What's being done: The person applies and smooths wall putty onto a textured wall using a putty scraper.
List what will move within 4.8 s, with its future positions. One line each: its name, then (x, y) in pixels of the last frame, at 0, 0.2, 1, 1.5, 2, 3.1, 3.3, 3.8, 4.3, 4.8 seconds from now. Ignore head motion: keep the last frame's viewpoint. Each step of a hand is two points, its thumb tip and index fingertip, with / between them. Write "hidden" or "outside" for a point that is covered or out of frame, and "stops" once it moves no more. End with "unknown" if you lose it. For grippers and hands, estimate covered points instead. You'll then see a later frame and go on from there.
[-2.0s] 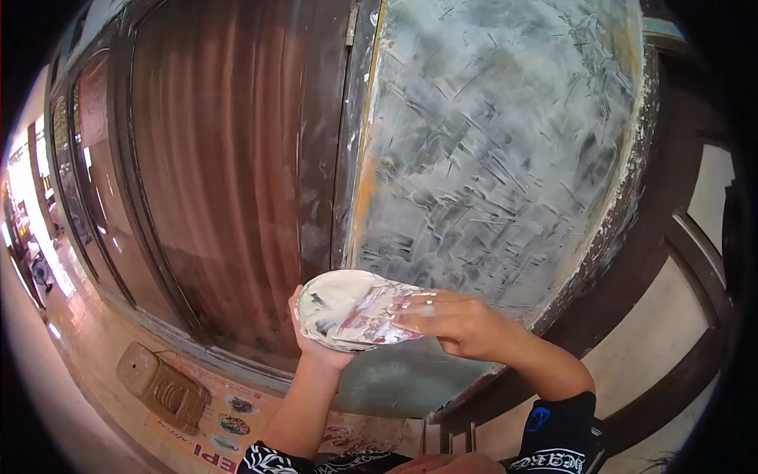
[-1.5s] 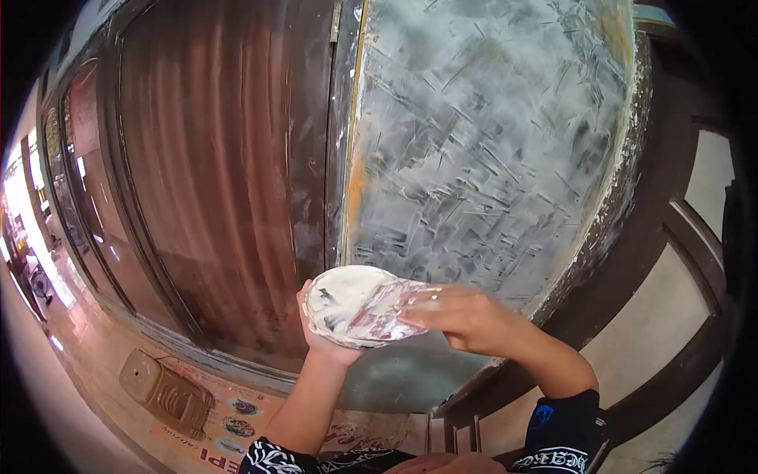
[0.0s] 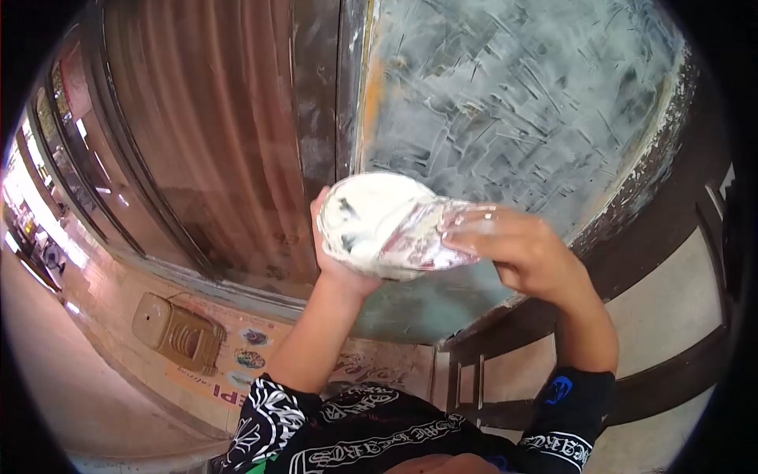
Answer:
round lid holding white putty: (377, 225) (371, 197) (374, 169) (390, 136) (383, 17) outside outside outside (239, 15) (230, 27)
red putty scraper: (434, 235) (427, 206) (440, 165) (467, 43) hidden hidden hidden hidden hidden hidden
left hand: (320, 197)/(370, 176) (312, 163)/(369, 141) (307, 135)/(370, 112) (314, 101)/(391, 80) outside outside outside outside (166, 32)/outside (159, 43)/outside
right hand: (496, 255)/(454, 235) (500, 216)/(454, 203) (514, 167)/(473, 155) (517, 59)/(498, 44) unknown

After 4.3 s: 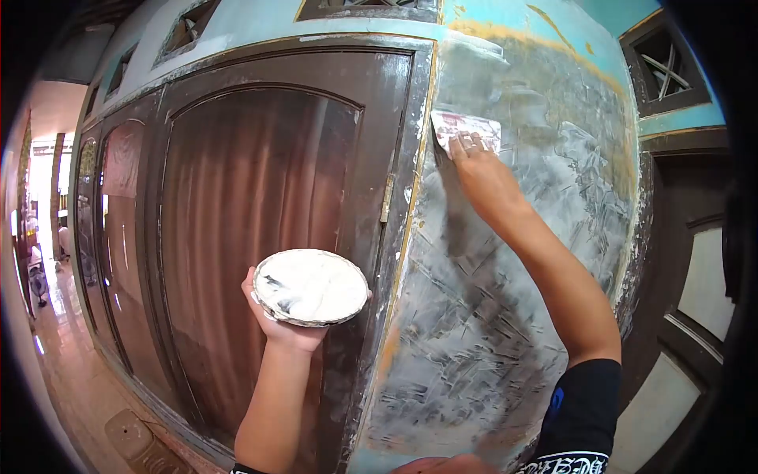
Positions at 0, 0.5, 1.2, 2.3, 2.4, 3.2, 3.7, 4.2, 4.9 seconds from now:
round lid holding white putty: (310, 287) (305, 299) (342, 353) (384, 437) (383, 443) (391, 447) (370, 450) (363, 457) (345, 446)
red putty scraper: (465, 132) (470, 67) (451, 242) (447, 405) (445, 406) (446, 419) (448, 411) (440, 415) (380, 455)
left hand: (249, 270)/(295, 248) (245, 281)/(291, 260) (281, 332)/(327, 312) (326, 410)/(373, 396) (334, 416)/(379, 406) (343, 419)/(392, 410) (317, 424)/(363, 411) (317, 434)/(362, 425) (301, 425)/(339, 416)
right hand: (467, 151)/(452, 125) (463, 92)/(459, 90) (484, 278)/(478, 252) (468, 419)/(468, 408) (466, 421)/(466, 411) (467, 428)/(461, 421) (475, 429)/(464, 414) (471, 432)/(459, 417) (431, 459)/(396, 456)

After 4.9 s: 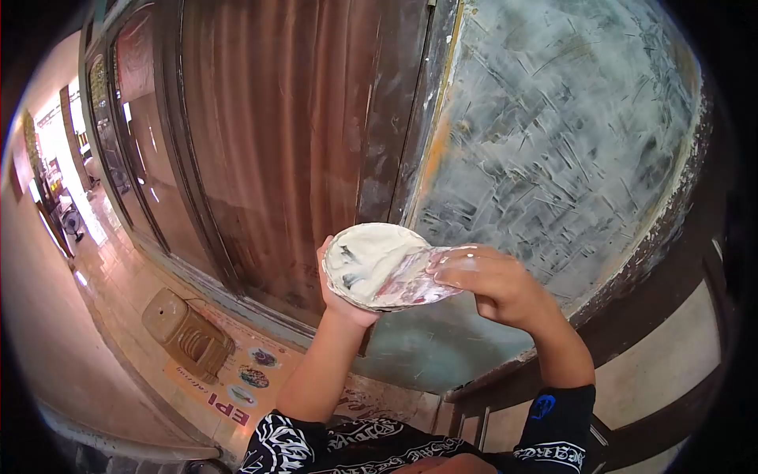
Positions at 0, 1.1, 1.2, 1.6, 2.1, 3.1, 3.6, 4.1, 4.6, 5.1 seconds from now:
round lid holding white putty: (378, 267) (382, 274) (378, 273) (387, 277) (406, 258) (475, 97) (452, 62) (415, 54) (398, 55) (386, 59)
red putty scraper: (420, 276) (400, 267) (403, 269) (424, 273) (456, 190) outside hidden hidden hidden hidden
left hand: (327, 238)/(374, 223) (334, 245)/(375, 232) (329, 245)/(369, 231) (342, 246)/(389, 237) (353, 221)/(408, 209) (408, 60)/(466, 53) (373, 28)/(437, 17) (338, 29)/(399, 11) (323, 35)/(378, 15) (308, 41)/(362, 18)
right hand: (480, 294)/(440, 276) (451, 274)/(416, 261) (452, 277)/(419, 263) (477, 264)/(446, 257) (488, 207)/(477, 187) (588, 19)/(572, 13) unknown

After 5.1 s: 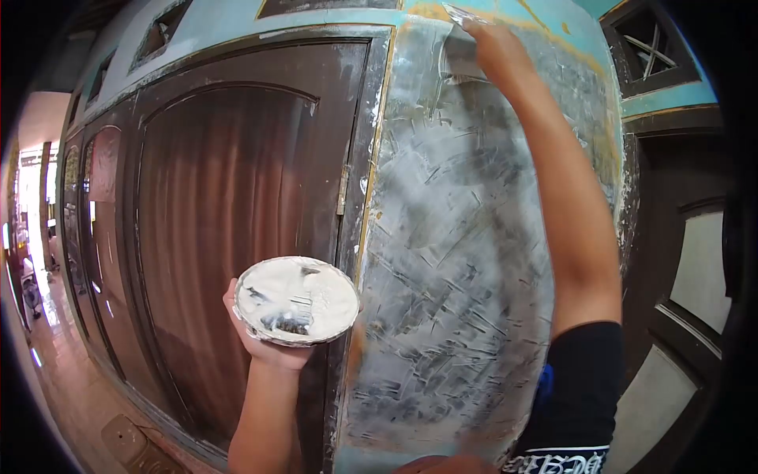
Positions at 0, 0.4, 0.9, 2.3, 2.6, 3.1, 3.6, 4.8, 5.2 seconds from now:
round lid holding white putty: (297, 301) (278, 310) (278, 324) (321, 341) (329, 341) (330, 344) (343, 362) (434, 437) (420, 436)
red putty scraper: (464, 18) (439, 130) (434, 45) (477, 169) (494, 67) (512, 67) (517, 183) (473, 382) (459, 390)
left hand: (234, 282)/(276, 260) (217, 292)/(259, 269) (216, 309)/(254, 287) (258, 327)/(302, 303) (265, 328)/(309, 304) (264, 330)/(311, 304) (280, 349)/(325, 324) (383, 427)/(422, 406) (364, 423)/(409, 403)
right hand: (473, 33)/(469, 36) (442, 168)/(423, 141) (429, 71)/(423, 70) (484, 203)/(467, 171) (501, 90)/(485, 73) (521, 103)/(507, 81) (545, 218)/(535, 191) (494, 394)/(494, 382) (484, 401)/(483, 392)

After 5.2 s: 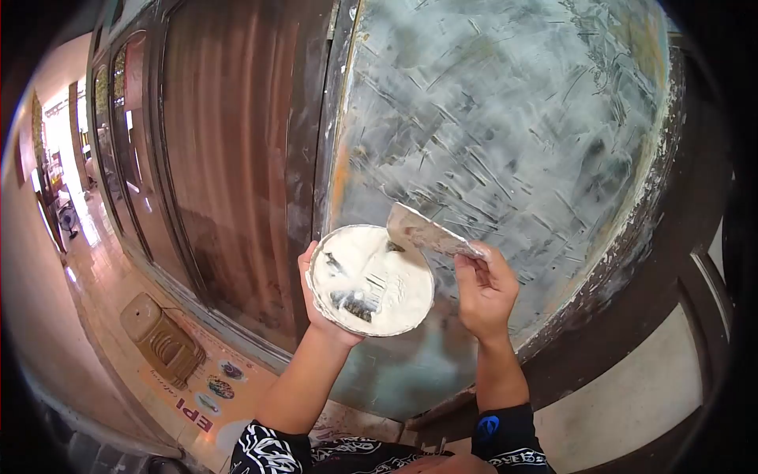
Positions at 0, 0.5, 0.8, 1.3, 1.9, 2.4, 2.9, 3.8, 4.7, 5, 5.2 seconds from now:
round lid holding white putty: (370, 280) (337, 273) (310, 289) (322, 300) (313, 303) (323, 304) (337, 320) (347, 314) (335, 296) (324, 282) (322, 277)
red putty scraper: (431, 233) (393, 242) (390, 289) (370, 317) (417, 267) (406, 258) (400, 254) (423, 258) (338, 278) (330, 273) (318, 267)
left hand: (310, 245)/(361, 227) (281, 240)/(323, 223) (260, 258)/(294, 242) (275, 271)/(311, 257) (266, 274)/(320, 263) (273, 278)/(315, 265) (287, 292)/(356, 287) (283, 298)/(365, 284) (371, 359)/(281, 266) (375, 366)/(307, 257) (366, 343)/(331, 266)
right hand: (461, 260)/(461, 245) (426, 268)/(417, 247) (430, 309)/(416, 297) (396, 334)/(394, 327) (434, 288)/(437, 275) (422, 267)/(422, 248) (417, 257)/(416, 245) (443, 261)/(440, 244) (384, 304)/(357, 280) (365, 299)/(342, 277) (358, 286)/(338, 267)

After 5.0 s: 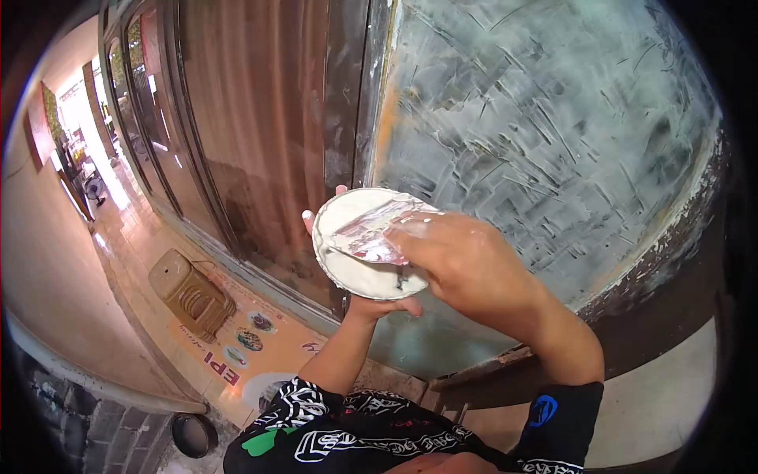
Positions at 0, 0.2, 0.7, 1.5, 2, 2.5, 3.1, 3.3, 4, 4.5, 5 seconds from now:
round lid holding white putty: (373, 244) (366, 234) (355, 190) (351, 192) (359, 198) (365, 199) (402, 164) (406, 158) (422, 55) outside outside
red putty scraper: (379, 232) (366, 226) (348, 177) (370, 209) (387, 208) (398, 190) (470, 84) (469, 81) hidden hidden hidden
left hand: (424, 345)/(354, 214) (410, 311)/(376, 221) (395, 260)/(345, 167) (381, 263)/(346, 181) (390, 269)/(337, 170) (379, 264)/(341, 174) (317, 176)/(407, 132) (315, 164)/(416, 125) (303, 48)/(446, 34) outside outside
right hand: (418, 265)/(394, 238) (414, 252)/(391, 227) (406, 198)/(392, 185) (436, 232)/(396, 204) (447, 232)/(409, 206) (467, 219)/(426, 189) (508, 111)/(499, 95) (510, 106)/(502, 94) unknown

